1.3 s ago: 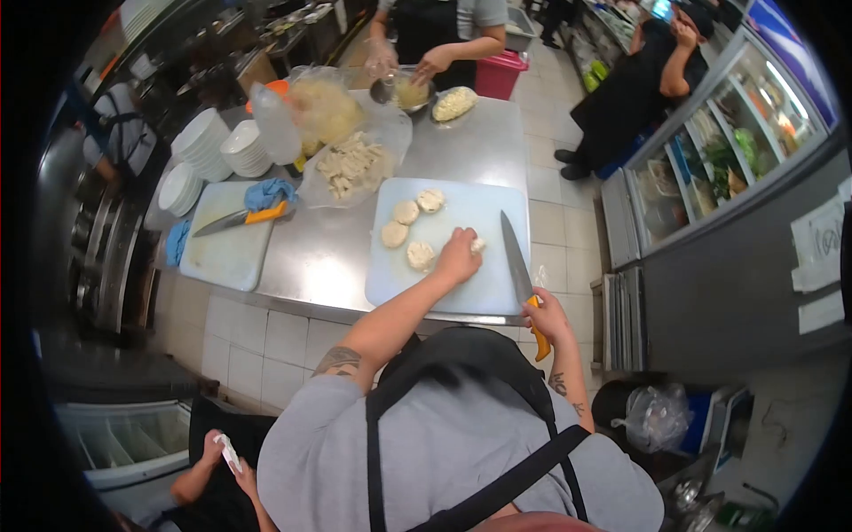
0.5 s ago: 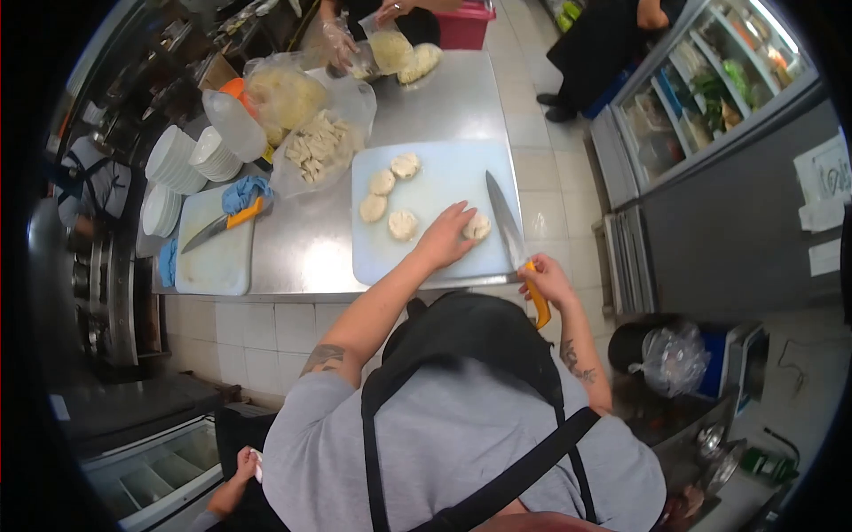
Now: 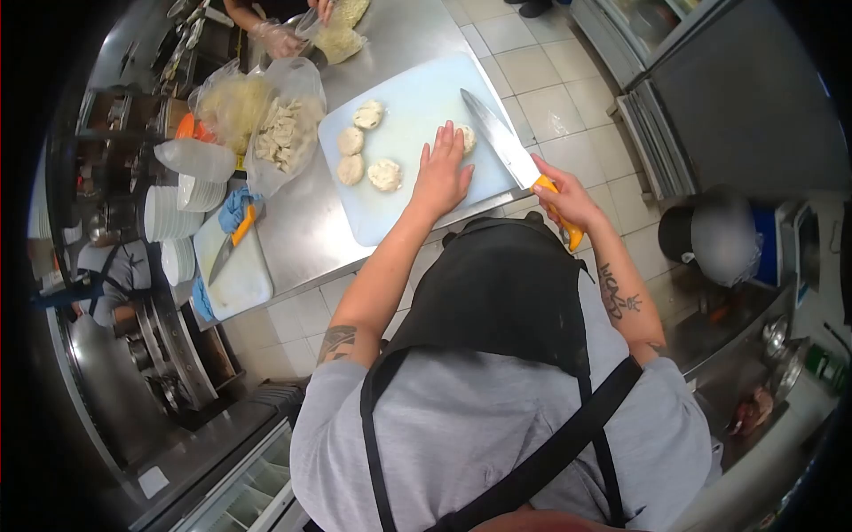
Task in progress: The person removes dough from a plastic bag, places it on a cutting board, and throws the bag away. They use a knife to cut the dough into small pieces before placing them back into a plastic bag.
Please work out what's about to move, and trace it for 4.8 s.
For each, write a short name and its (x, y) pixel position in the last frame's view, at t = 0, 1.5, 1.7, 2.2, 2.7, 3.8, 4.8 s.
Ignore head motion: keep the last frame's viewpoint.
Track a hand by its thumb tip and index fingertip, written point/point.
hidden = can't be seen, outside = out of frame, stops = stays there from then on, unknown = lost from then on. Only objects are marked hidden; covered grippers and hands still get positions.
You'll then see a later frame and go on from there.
chef's knife with orange handle: (520, 162) (505, 163) (502, 159) (483, 156) (470, 171) (484, 169) (517, 156)
round piece of dough: (463, 138) (463, 141) (462, 142) (460, 140) (439, 165) hidden (445, 146)
left hand: (469, 168)/(458, 131) (463, 173)/(450, 137) (461, 176)/(451, 139) (467, 176)/(450, 138) (440, 173)/(464, 142) (445, 163)/(454, 149) (453, 158)/(426, 133)
right hand: (534, 189)/(530, 158) (525, 186)/(515, 149) (523, 185)/(512, 148) (500, 179)/(489, 143) (497, 189)/(489, 169) (512, 188)/(516, 175) (547, 182)/(552, 176)

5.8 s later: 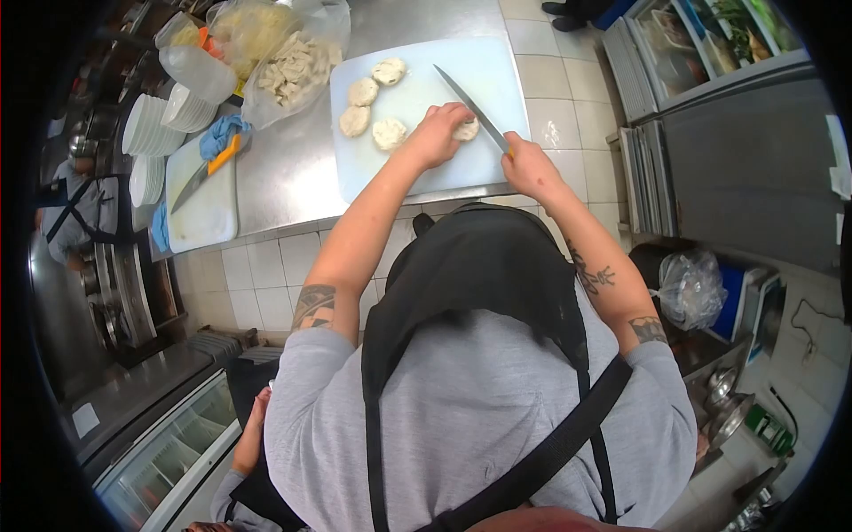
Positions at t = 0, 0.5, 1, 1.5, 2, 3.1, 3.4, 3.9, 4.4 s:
chef's knife with orange handle: (490, 128) (483, 117) (483, 120) (488, 140) (487, 131) (478, 141) (483, 143) (476, 141) (475, 139)
left hand: (456, 141)/(469, 116) (463, 142)/(458, 116) (458, 130)/(460, 115) (460, 130)/(461, 116) (451, 128)/(449, 115) (453, 129)/(455, 118) (452, 127)/(450, 117) stops
right hand: (509, 155)/(509, 145) (501, 145)/(505, 136) (513, 168)/(505, 132) (527, 198)/(506, 148) (525, 186)/(503, 139) (516, 195)/(493, 150) stops

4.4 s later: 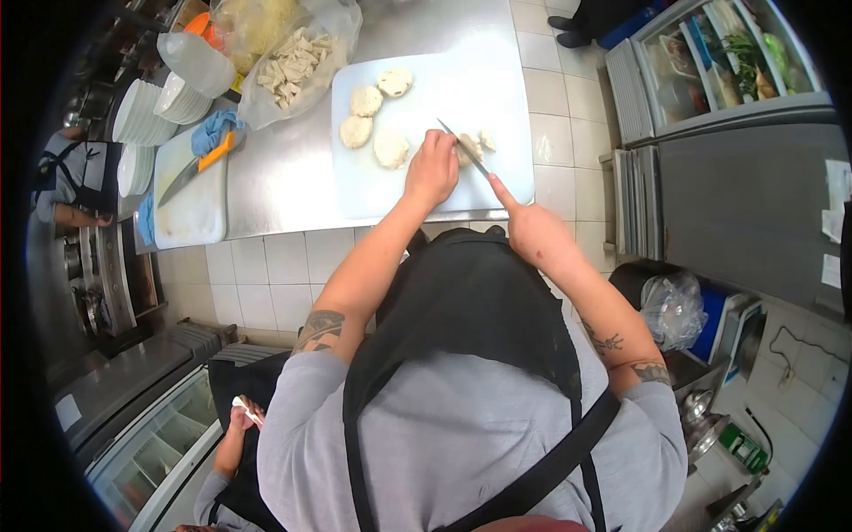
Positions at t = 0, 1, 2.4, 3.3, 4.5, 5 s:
chef's knife with orange handle: (481, 166) (482, 172) (490, 181) (550, 182) (542, 194) (529, 201)
round piece of dough: (471, 146) (472, 145) (476, 146) hidden (349, 92) hidden
round piece of dough: (391, 149) (391, 149) (391, 149) (391, 149) (391, 149) (440, 147)
left hand: (453, 150)/(454, 141) (451, 159)/(453, 148) (449, 164)/(456, 136) (479, 153)/(482, 140) (359, 92)/(347, 81) (441, 158)/(437, 130)
right hand: (522, 223)/(497, 174) (524, 225)/(500, 178) (521, 217)/(510, 186) (545, 202)/(543, 203) (540, 209)/(538, 208) (536, 221)/(535, 215)

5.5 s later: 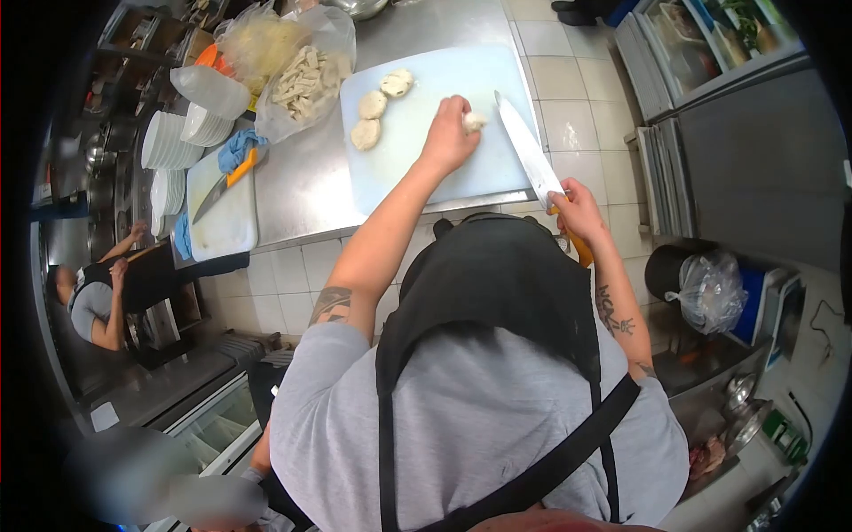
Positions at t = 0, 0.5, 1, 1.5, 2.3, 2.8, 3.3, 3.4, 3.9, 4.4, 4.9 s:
chef's knife with orange handle: (541, 173) (540, 181) (535, 178) (504, 157) (482, 149) (461, 138) (502, 162) (511, 160) (520, 153) (496, 134) (503, 132)
round piece of dough: (473, 121) (488, 136) (489, 135) (485, 134) (470, 148) (455, 129) (438, 108) (421, 111) (443, 129) (446, 135) (442, 143)
left hand: (478, 134)/(467, 110) (482, 158)/(479, 128) (492, 166)/(480, 132) (489, 169)/(478, 135) (460, 149)/(473, 137) (472, 151)/(475, 150) (442, 123)/(443, 100) (431, 114)/(427, 96) (448, 150)/(439, 126) (446, 153)/(439, 137) (451, 160)/(419, 131)
right hand: (550, 194)/(552, 193) (548, 199)/(549, 168) (542, 194)/(541, 166) (512, 171)/(511, 143) (504, 161)/(504, 156) (503, 165)/(503, 162) (521, 173)/(530, 170) (538, 179)/(548, 177) (538, 176)/(549, 179) (515, 171)/(512, 148) (513, 158)/(508, 132)

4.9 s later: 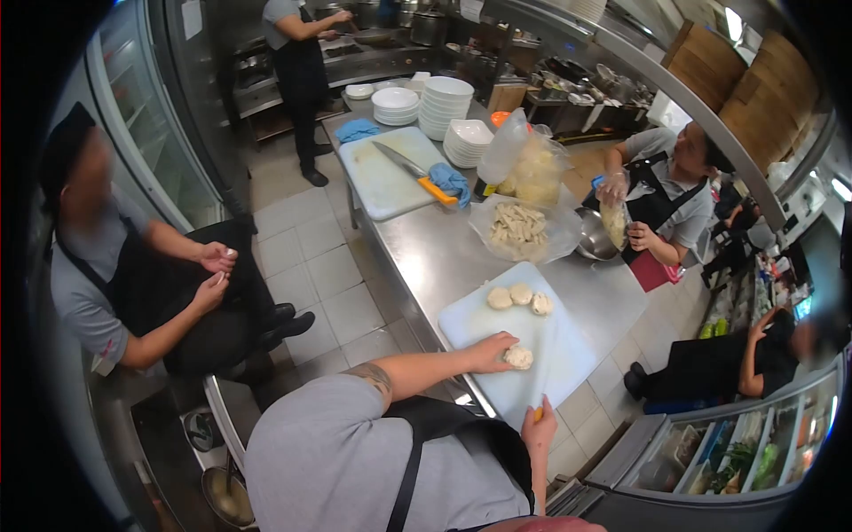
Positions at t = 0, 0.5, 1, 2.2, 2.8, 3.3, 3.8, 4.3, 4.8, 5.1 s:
chef's knife with orange handle: (543, 392) (532, 386) (523, 383) (531, 384) (526, 379) (520, 380) stops
left hand: (507, 369)/(518, 338) (505, 379)/(520, 346) (512, 369)/(527, 348) (514, 364)/(527, 345) (519, 357)/(528, 350) (520, 357)/(528, 351) (517, 352)/(524, 348) (513, 353)/(523, 348) (507, 223)/(492, 198) (480, 226)/(480, 218)
right hand: (529, 408)/(544, 396) (516, 416)/(531, 400) (511, 416)/(522, 405) (515, 406)/(539, 389) (504, 422)/(526, 391) (499, 423)/(520, 390) (498, 424)/(519, 389) (493, 420)/(517, 387) stops

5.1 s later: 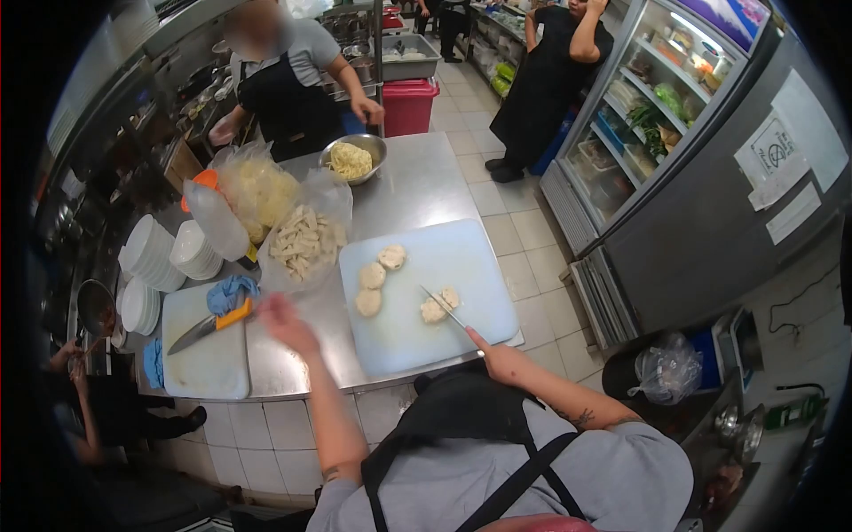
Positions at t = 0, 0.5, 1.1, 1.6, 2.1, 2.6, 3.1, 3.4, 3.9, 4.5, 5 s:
chef's knife with orange handle: (459, 322) (454, 315) (454, 323) (453, 323) (452, 327) (462, 325) (489, 297) (496, 303) (480, 305) stops
round piece of dough: (439, 305) (440, 304) (441, 302) (440, 301) (439, 301) (437, 303) (398, 276) (376, 261) (292, 239) hidden hidden
left hand: (284, 302)/(276, 297) (429, 321)/(424, 310) (427, 316)/(425, 306) (428, 316)/(426, 308) (425, 321)/(423, 314) (426, 323)/(420, 311) (446, 304)/(441, 292) (357, 243)/(368, 243) (302, 244)/(282, 229) (385, 304)/(370, 285) (381, 327)/(357, 303)
right hand: (489, 360)/(472, 326) (485, 349)/(468, 314) (495, 358)/(468, 327) (492, 357)/(466, 328) (499, 358)/(467, 330) (494, 352)/(472, 323) (505, 326)/(498, 288) (506, 330)/(505, 294) (497, 330)/(491, 297) (491, 323)/(498, 319) (493, 331)/(498, 319)

